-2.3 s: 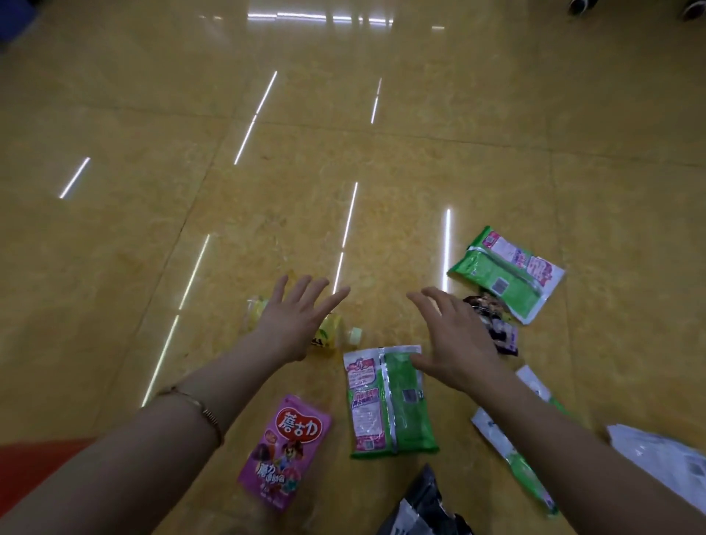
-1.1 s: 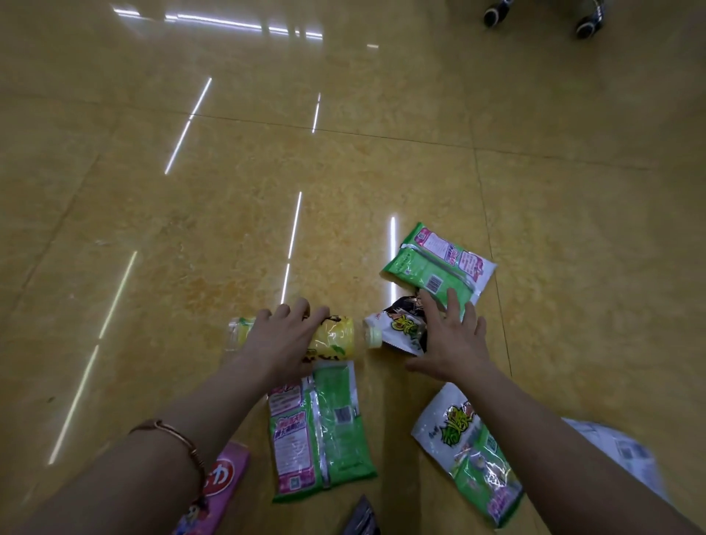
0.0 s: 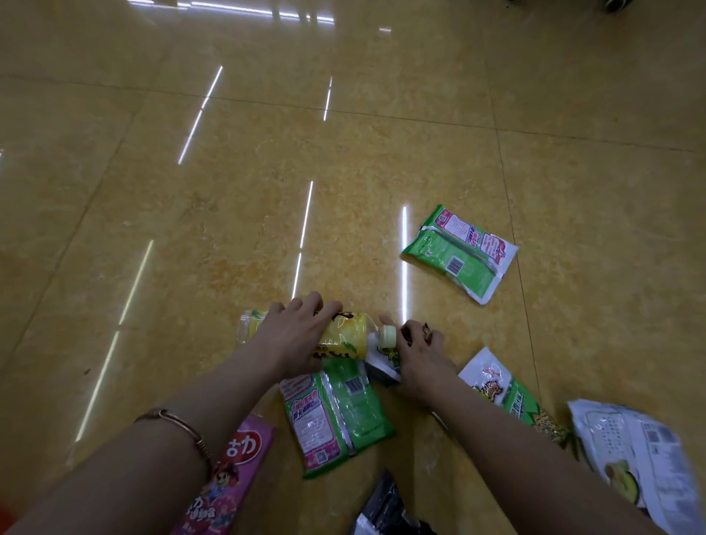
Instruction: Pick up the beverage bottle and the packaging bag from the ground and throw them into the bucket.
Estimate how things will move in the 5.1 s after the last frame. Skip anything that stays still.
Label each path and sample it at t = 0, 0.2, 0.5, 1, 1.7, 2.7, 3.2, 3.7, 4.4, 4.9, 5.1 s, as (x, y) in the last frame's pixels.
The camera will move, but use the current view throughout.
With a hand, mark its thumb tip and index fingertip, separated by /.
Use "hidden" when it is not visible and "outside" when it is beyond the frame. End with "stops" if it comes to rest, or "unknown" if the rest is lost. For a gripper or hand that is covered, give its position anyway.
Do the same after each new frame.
yellow-label drink bottle: (320, 334) (312, 335) (311, 334) (336, 285) hidden hidden hidden hidden hidden outside hidden
black and white snack bag with purple end: (395, 355) (390, 354) (389, 352) (490, 313) hidden hidden hidden hidden hidden outside outside
left hand: (328, 357)/(343, 297) (322, 360)/(335, 300) (320, 360)/(331, 300) (356, 344)/(366, 200) unknown
right hand: (386, 376)/(387, 317) (392, 372)/(384, 332) (396, 368)/(384, 329) (490, 340)/(481, 274) unknown

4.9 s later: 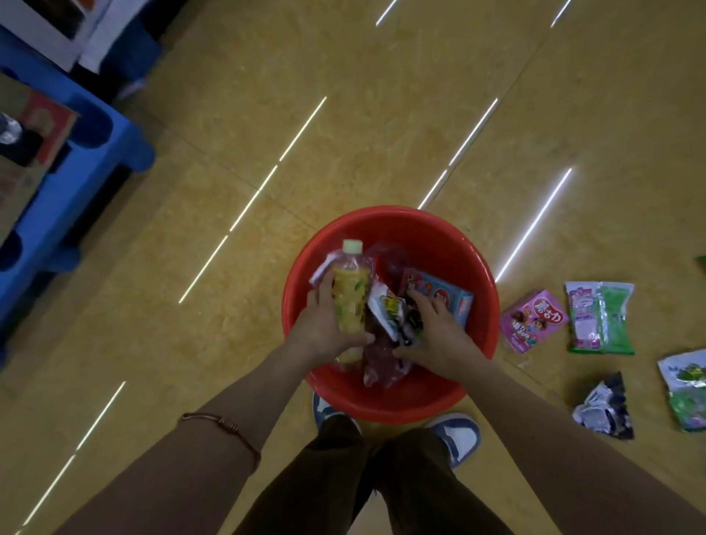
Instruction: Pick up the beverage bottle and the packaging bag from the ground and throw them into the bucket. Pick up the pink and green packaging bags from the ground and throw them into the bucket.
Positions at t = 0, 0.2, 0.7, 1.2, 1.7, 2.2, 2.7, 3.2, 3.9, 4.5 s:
yellow-label drink bottle: (350, 303) (348, 306) (358, 316) (358, 316) (358, 316) (358, 316) (358, 316) (358, 316) (358, 316) hidden
left hand: (376, 337)/(331, 267) (377, 328)/(346, 257) unknown
right hand: (392, 349)/(410, 286) (407, 344)/(424, 278) unknown

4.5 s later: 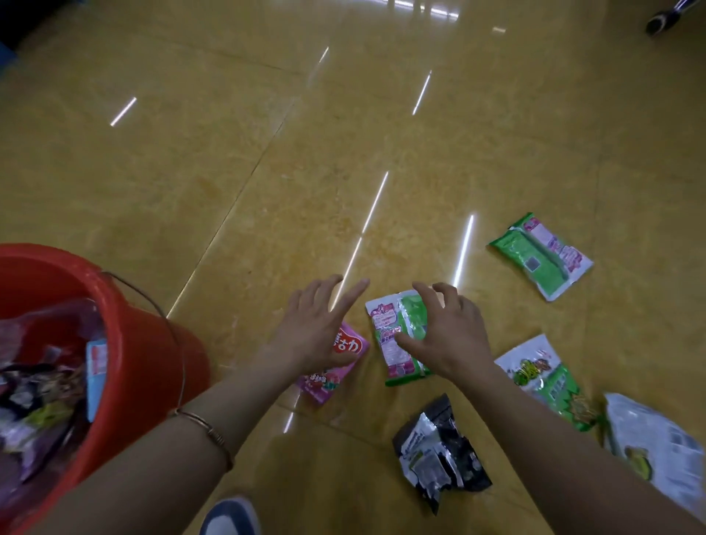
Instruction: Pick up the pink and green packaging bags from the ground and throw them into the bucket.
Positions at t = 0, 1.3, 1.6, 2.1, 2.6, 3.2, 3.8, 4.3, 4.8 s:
pink snack pack: (333, 364) (326, 354) (326, 352) (326, 352) (327, 352) (327, 351) (319, 346) (314, 339) hidden
green snack bag with pink and white panel: (400, 335) (401, 336) (402, 335) (408, 335) (409, 346) (414, 356) (411, 336) (422, 302) hidden
left hand: (362, 352)/(364, 273) (339, 377)/(344, 314) (337, 375)/(342, 312) (338, 375)/(344, 312) (338, 374)/(345, 311) (337, 374)/(344, 310) (337, 372)/(342, 307) (331, 371)/(328, 288) unknown
right hand: (394, 329)/(416, 279) (368, 356)/(394, 294) (367, 362)/(385, 297) (392, 363)/(395, 311) (382, 369)/(390, 317) (390, 380)/(399, 327) (382, 345)/(395, 307) (390, 315)/(411, 262) unknown

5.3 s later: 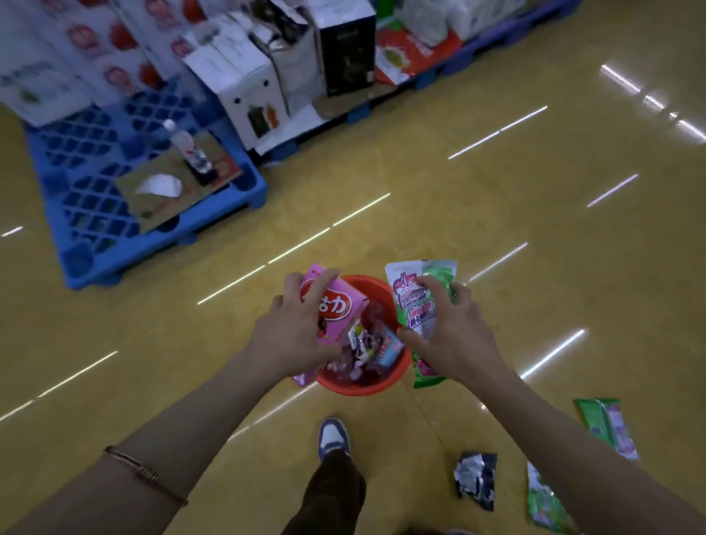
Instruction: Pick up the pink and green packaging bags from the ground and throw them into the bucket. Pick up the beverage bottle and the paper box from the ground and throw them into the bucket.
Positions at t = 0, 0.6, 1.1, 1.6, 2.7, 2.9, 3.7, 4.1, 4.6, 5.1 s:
pink snack pack: (324, 320) (315, 324) (333, 328) (338, 349) stops
green snack bag with pink and white panel: (426, 315) (378, 321) (366, 317) (371, 321) stops
left hand: (342, 348)/(337, 270) (335, 326)/(309, 292) (341, 339)/(333, 307) (351, 318)/(349, 287) unknown
right hand: (396, 328)/(419, 276) (356, 326)/(370, 293) (353, 331)/(357, 304) (365, 315)/(375, 289) unknown

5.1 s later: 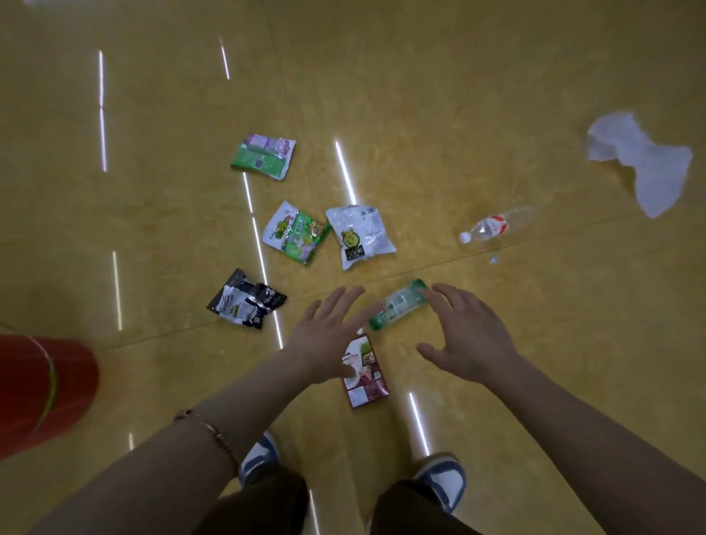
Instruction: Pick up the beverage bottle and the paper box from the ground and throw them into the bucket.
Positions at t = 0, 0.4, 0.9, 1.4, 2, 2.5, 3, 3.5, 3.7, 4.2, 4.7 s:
dark red paper box: (363, 371) (363, 371) (363, 371) (332, 353) (328, 337) (321, 336) hidden hidden hidden hidden hidden
green drink bottle with white cap: (397, 306) (397, 306) (397, 306) (389, 297) (396, 320) (423, 314) hidden hidden hidden hidden hidden
left hand: (354, 370)/(383, 295) (353, 365)/(389, 348) (342, 378)/(389, 377) (320, 370)/(352, 326) (327, 356)/(339, 306) (325, 378)/(316, 281) unknown
right hand: (412, 340)/(419, 280) (397, 335)/(393, 287) (392, 329)/(372, 283) (394, 317)/(377, 279) (385, 329)/(398, 305) (396, 325)/(421, 292) unknown

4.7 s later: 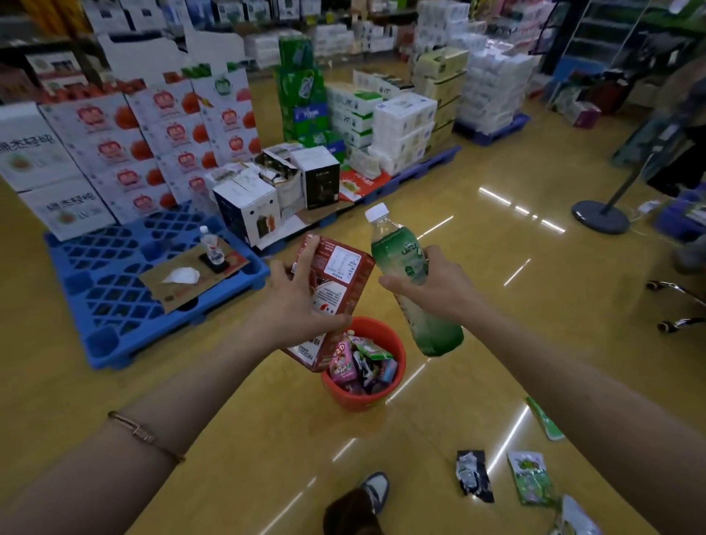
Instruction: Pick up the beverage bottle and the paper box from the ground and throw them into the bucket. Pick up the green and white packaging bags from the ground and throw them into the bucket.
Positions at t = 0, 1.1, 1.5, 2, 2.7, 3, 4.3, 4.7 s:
dark red paper box: (325, 301) (362, 242) (362, 301) (363, 330) (377, 302) (386, 285) hidden hidden
green drink bottle with white cap: (415, 285) (411, 272) (393, 329) (380, 353) (382, 353) (382, 353) hidden hidden
left hand: (353, 318)/(316, 233) (371, 259)/(371, 222) (366, 315)/(369, 283) (362, 343)/(370, 320) (396, 330)/(403, 324) (452, 297)/(464, 298) outside outside
right hand: (379, 277)/(411, 266) (401, 263)/(424, 272) (387, 318)/(408, 329) (372, 350)/(399, 347) (405, 334)/(415, 339) (460, 301)/(481, 307) unknown

